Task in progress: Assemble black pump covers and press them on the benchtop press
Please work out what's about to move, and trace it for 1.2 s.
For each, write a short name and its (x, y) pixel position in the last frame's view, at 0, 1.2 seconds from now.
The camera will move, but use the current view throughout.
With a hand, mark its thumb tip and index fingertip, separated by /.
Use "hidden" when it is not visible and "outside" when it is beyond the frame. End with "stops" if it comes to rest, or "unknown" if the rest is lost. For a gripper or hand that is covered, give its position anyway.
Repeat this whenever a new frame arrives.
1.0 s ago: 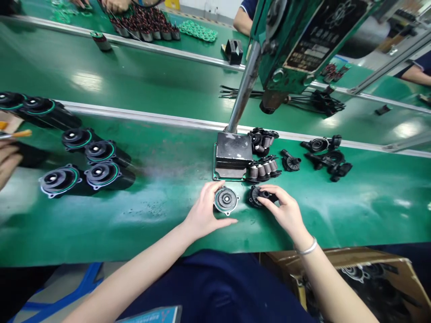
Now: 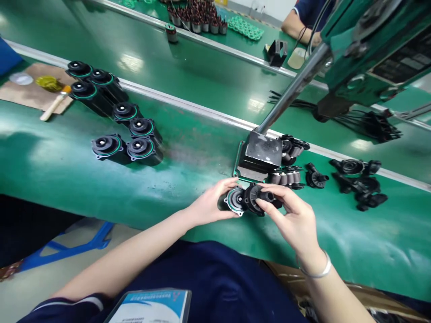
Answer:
black pump cover: (259, 199) (243, 199)
right hand: (259, 203)/(262, 194) (242, 206)/(244, 195)

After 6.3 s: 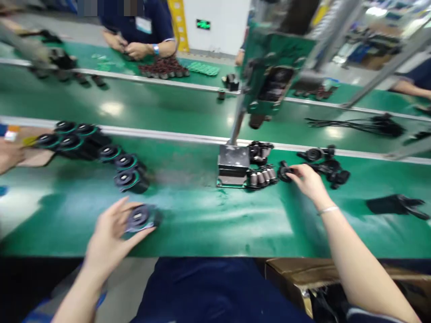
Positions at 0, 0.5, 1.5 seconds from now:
black pump body with green seal: (141, 218) (227, 207) (220, 212)
black pump cover: (286, 171) (256, 212) (228, 204)
left hand: (154, 228)/(132, 200) (227, 221)/(222, 188) (226, 218)/(221, 193)
right hand: (287, 173)/(290, 170) (252, 216)/(258, 209) (223, 208)/(228, 199)

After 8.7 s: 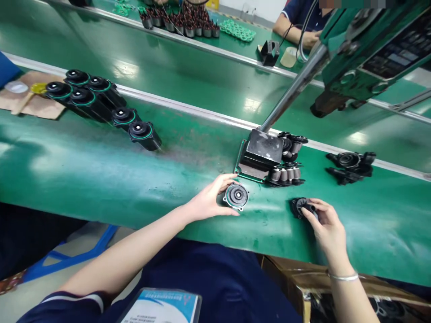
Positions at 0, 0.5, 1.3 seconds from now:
black pump body with green seal: (234, 196) (225, 197) (225, 197)
black pump cover: (303, 209) (242, 195) (241, 194)
right hand: (307, 212)/(311, 208) (244, 202)/(243, 189) (243, 203)/(241, 189)

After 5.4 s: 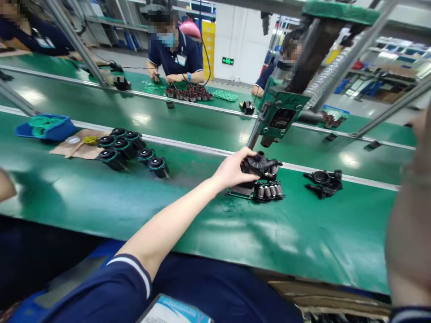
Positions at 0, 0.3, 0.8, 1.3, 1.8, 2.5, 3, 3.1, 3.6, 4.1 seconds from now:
black pump body with green seal: (251, 166) (262, 235) hidden hidden hidden hidden hidden hidden hidden hidden
black pump cover: (269, 168) (274, 235) hidden hidden hidden hidden hidden hidden hidden hidden
black pump body with green seal: (158, 167) (158, 167) (175, 173) (194, 180) (211, 200) (211, 201) (207, 197) (206, 194) (229, 210) (224, 214)
black pump cover: (321, 190) (321, 190) (321, 190) (321, 190) (315, 212) (306, 220) (302, 224) (302, 225) (283, 216) (233, 205)
left hand: (259, 180)/(257, 159) (268, 251)/(275, 226) (179, 173)/(170, 148) (203, 189)/(200, 170) (217, 211)/(208, 183) (215, 213)/(211, 185) (215, 207)/(203, 180) (212, 204)/(202, 179) (227, 225)/(240, 192) (235, 229)/(233, 203)

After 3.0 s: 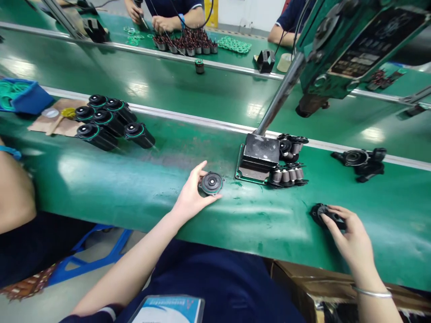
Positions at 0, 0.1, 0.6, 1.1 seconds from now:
black pump body with green seal: (211, 184) (209, 180) (238, 202) (231, 204)
black pump cover: (325, 215) (325, 216) (307, 209) (245, 199)
left hand: (221, 195)/(205, 162) (217, 192)/(204, 162) (236, 217)/(252, 179) (245, 220)/(243, 190)
right hand: (326, 220)/(330, 213) (325, 220)/(329, 213) (309, 215)/(313, 207) (247, 206)/(249, 196)

